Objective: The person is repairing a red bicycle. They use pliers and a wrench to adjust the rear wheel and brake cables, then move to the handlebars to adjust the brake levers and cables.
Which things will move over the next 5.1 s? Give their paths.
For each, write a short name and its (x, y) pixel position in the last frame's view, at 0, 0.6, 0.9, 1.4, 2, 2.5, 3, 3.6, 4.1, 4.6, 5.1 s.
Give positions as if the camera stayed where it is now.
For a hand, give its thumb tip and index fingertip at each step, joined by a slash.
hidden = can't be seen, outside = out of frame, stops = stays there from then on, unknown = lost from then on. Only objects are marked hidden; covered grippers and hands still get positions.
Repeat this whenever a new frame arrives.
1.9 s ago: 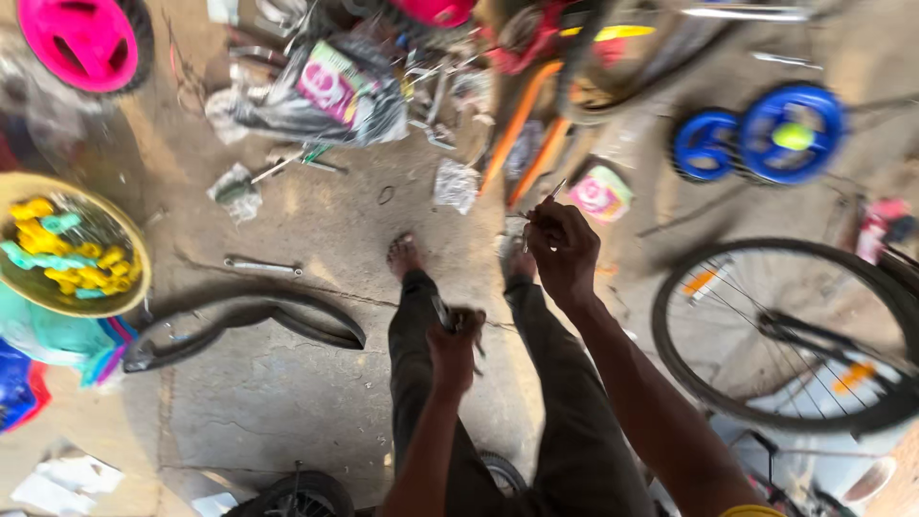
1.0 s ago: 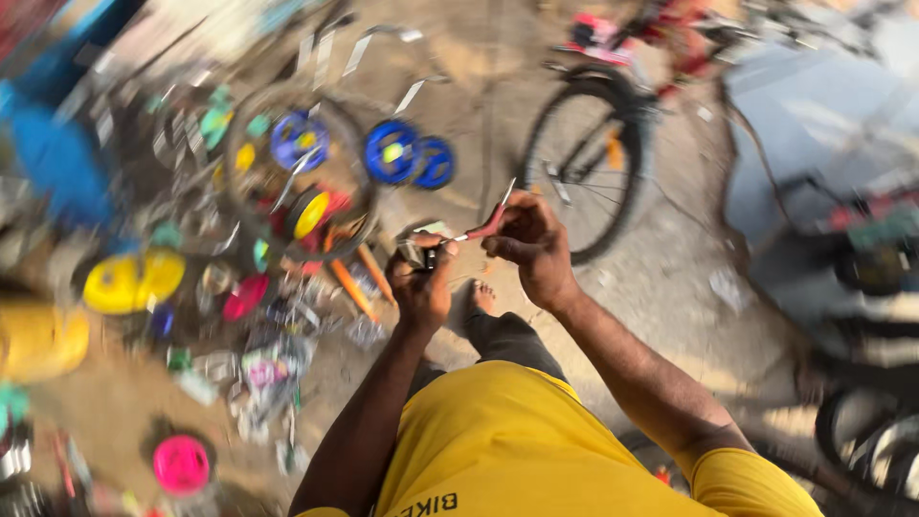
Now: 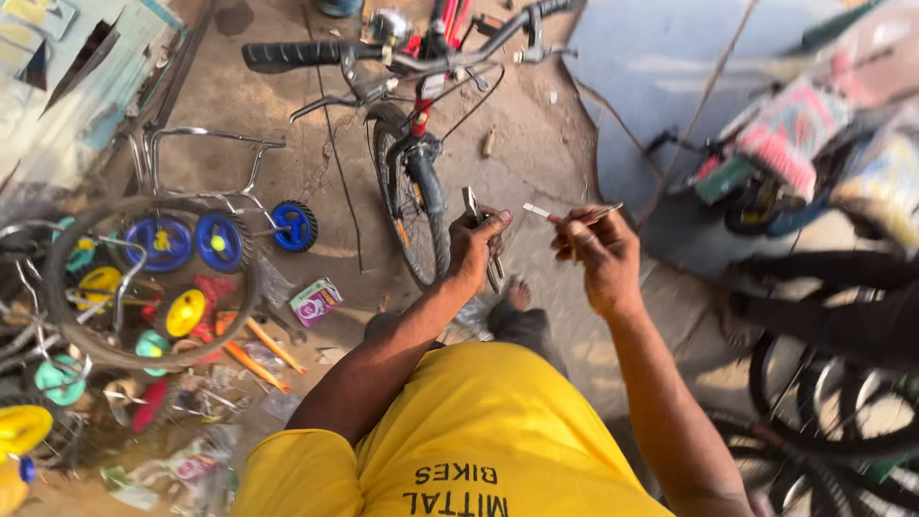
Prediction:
red Y-shaped hex wrench: (569, 221) (598, 20) (575, 7) outside outside (555, 13) (551, 12) (551, 36) (527, 41) (527, 89) (519, 95)
metal pliers: (481, 230) (533, 124) (534, 103) (544, 81) (546, 71) (545, 76) (547, 74) (540, 81) (523, 110) (510, 111) (512, 130)
red bicycle: (428, 86) (428, 86) (428, 86) (428, 86) (428, 86) (428, 86) (428, 86) (425, 86) (417, 107) (415, 103) (411, 115)
left hand: (504, 212)/(497, 218) (549, 87)/(543, 84) (548, 69)/(535, 69) (546, 48)/(525, 47) (529, 35)/(524, 21) (531, 38)/(531, 28) (533, 35)/(530, 28) (519, 47)/(526, 48) (499, 64)/(516, 76) (499, 72)/(509, 72) (494, 82)/(504, 87)
right hand: (574, 220)/(573, 216) (590, 19)/(595, 20) (569, 8)/(578, 7) (572, 1)/outside (555, 1)/(558, 3) (550, 10)/(553, 11) (555, 10)/(542, 2) (545, 37)/(534, 38) (509, 40)/(512, 60) (542, 72)/(541, 59) (527, 85)/(528, 74)

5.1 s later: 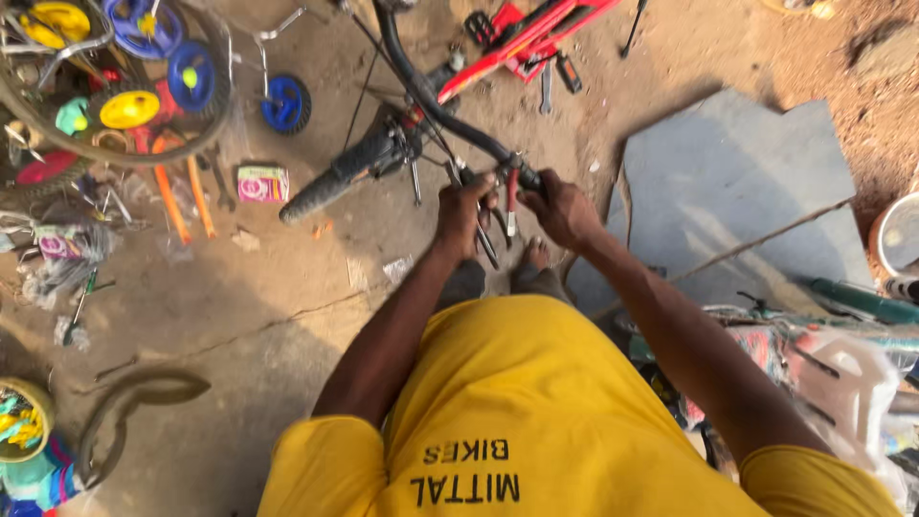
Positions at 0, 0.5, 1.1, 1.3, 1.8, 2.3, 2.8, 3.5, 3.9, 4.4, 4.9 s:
red Y-shaped hex wrench: (513, 187) (541, 161) (518, 152) (509, 156) (539, 124) (537, 153) (504, 132) (522, 161) (517, 147) (511, 131) (536, 142)
metal pliers: (475, 218) (490, 199) stops
red bicycle: (448, 89) (452, 76) (450, 71) (451, 68) (441, 57) (450, 52) (450, 54) (453, 54) (456, 46) (440, 48) (440, 53)
left hand: (493, 165)/(501, 174) (506, 153)/(512, 166) (505, 154)/(511, 164) (507, 152)/(510, 164) (509, 152)/(517, 161) (506, 158)/(515, 166) (511, 153)/(517, 157) (510, 152)/(516, 155) (514, 156)/(524, 152) (508, 158)/(512, 161) (514, 159)/(525, 153)
right hand: (524, 187)/(538, 173) (550, 166)/(546, 130) (530, 163)/(547, 152) (517, 166)/(506, 147) (521, 105)/(532, 80) (513, 161)/(535, 150) (492, 149)/(488, 120) (528, 166)/(535, 150) (514, 155)/(525, 146) (502, 145)/(499, 134) (524, 154)/(528, 145)

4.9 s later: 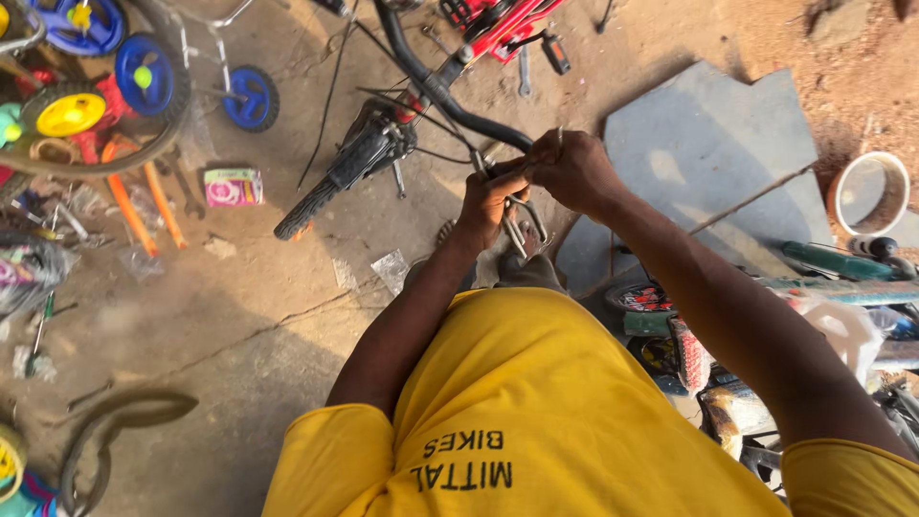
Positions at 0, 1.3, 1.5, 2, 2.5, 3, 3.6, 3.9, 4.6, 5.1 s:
red Y-shaped hex wrench: (546, 155) (557, 166) (553, 166) (585, 154) (567, 148) (549, 142) (555, 140) (550, 135) (560, 148) (570, 139)
metal pliers: (504, 213) (510, 204) (511, 205) (520, 204) (526, 206) (500, 218) (486, 221) (500, 202) (509, 201) (488, 212)
red bicycle: (448, 75) (410, 100) (417, 110) (479, 107) (457, 128) (439, 126) (462, 99) (448, 109) (463, 110) (458, 110)
left hand: (525, 173)/(533, 166) (534, 164)/(538, 176) (531, 162)/(537, 168) (529, 155)/(534, 165) (529, 147)/(535, 161) (513, 152)/(509, 155) (479, 174)/(496, 171) (500, 169)/(506, 154) (500, 168)/(509, 166) (469, 168)/(490, 176)
right hand: (535, 168)/(537, 158) (573, 173)/(543, 161) (568, 169)/(547, 168) (579, 158)/(579, 153) (562, 178)/(544, 176) (554, 136)/(564, 97) (538, 151)/(531, 147) (560, 149)/(535, 150) (571, 146)/(555, 144) (572, 127)/(582, 74)

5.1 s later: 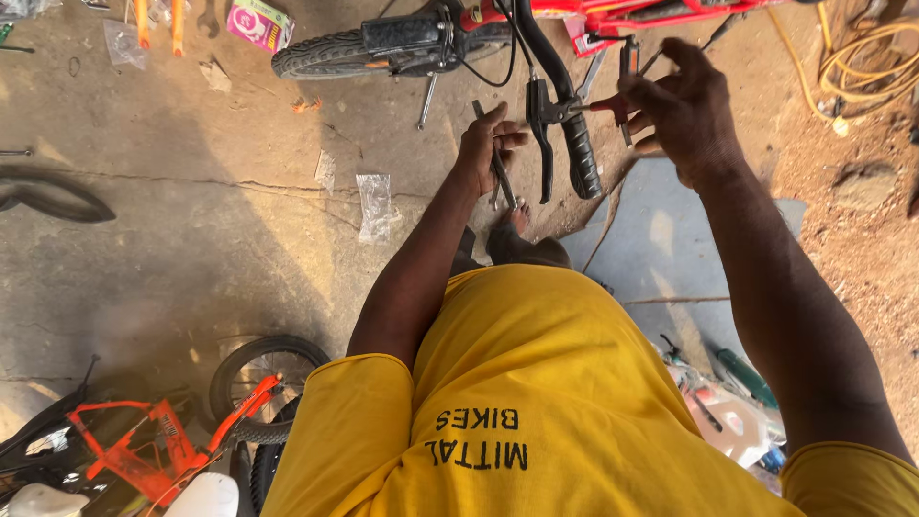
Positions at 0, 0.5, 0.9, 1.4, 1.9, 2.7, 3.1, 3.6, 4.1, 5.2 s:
red Y-shaped hex wrench: (617, 105) (623, 120) (621, 108) (596, 87) (614, 83) (615, 83) (609, 88) (608, 96) (611, 98) (615, 82)
metal pliers: (497, 161) (533, 146) (506, 133) hidden hidden hidden hidden hidden hidden hidden
red bicycle: (531, 14) (530, 13) (547, 6) outside outside outside outside outside outside outside
left hand: (503, 106)/(517, 127) (541, 102)/(560, 104) (529, 73)/(556, 94) (516, 92)/(536, 93) (513, 96)/(533, 92) (512, 96)/(525, 90) (514, 96)/(526, 92) (518, 100)/(529, 101) (521, 98)/(535, 92) (515, 75)/(540, 80)
right hand: (629, 87)/(662, 48) (622, 114)/(621, 107) (636, 101)/(620, 93) (605, 98)/(593, 88) (645, 90)/(632, 86) (650, 124)/(639, 126) (616, 107)/(617, 73) (606, 105)/(603, 93) (649, 122)/(647, 131) (651, 71)/(620, 66)

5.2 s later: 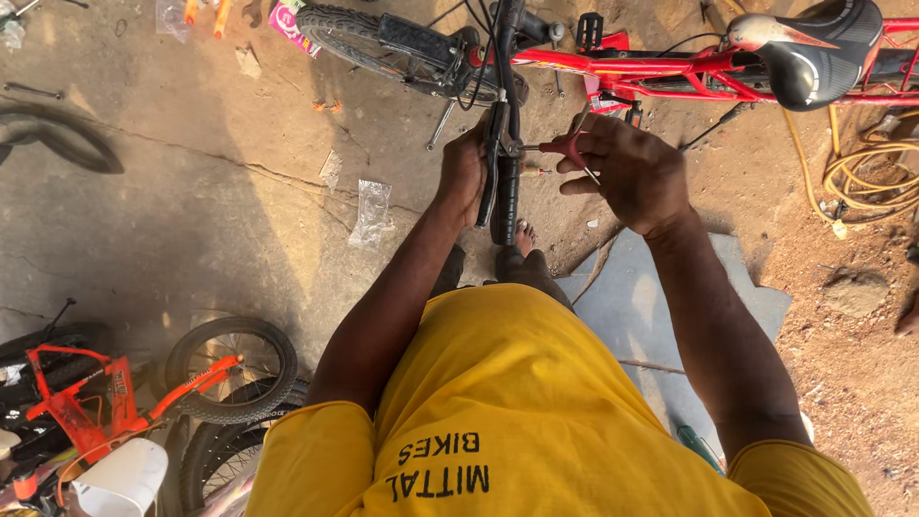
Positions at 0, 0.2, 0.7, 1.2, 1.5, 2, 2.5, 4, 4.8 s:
red Y-shaped hex wrench: (567, 145) (554, 154) (567, 139) (583, 132) (589, 130) (581, 144) (551, 182) (547, 180) (542, 187)
left hand: (486, 119)/(511, 129) (495, 113)/(520, 129) (506, 122)/(520, 132) (500, 155)/(503, 132) (490, 139)/(501, 127) (500, 96)/(538, 134) (490, 112)/(514, 132) (487, 126)/(514, 129) (487, 128)/(510, 133)
right hand: (599, 142)/(576, 132) (538, 160)/(533, 151) (546, 159)/(532, 150) (558, 148)/(549, 143) (557, 142)/(555, 143) (566, 147)/(558, 139) (533, 146)/(527, 153) (523, 150)/(524, 150) (525, 150)/(525, 150)

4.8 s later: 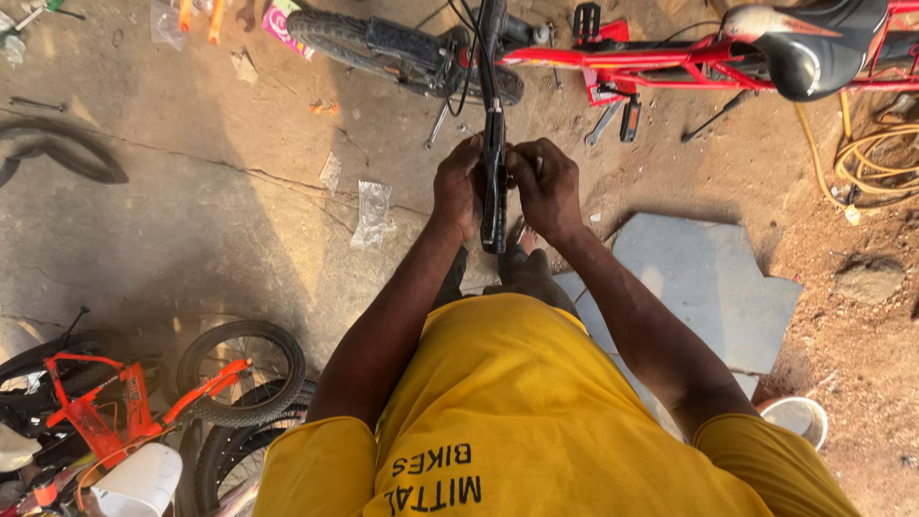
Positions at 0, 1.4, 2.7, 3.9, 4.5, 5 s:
red Y-shaped hex wrench: (531, 194) (536, 186) (564, 165) (554, 158) (559, 155) (558, 162)
red bicycle: (528, 56) (556, 49) (549, 57) stops
left hand: (474, 136)/(498, 140) (475, 135)/(496, 138) (478, 128)/(500, 133) (473, 94)/(522, 135) (490, 104)/(522, 141) (491, 105)/(522, 141)
right hand: (513, 157)/(513, 157) (514, 160)/(513, 160) (557, 132)/(550, 139) (541, 168)/(536, 157) (606, 212)/(585, 194) (600, 192)/(593, 203)

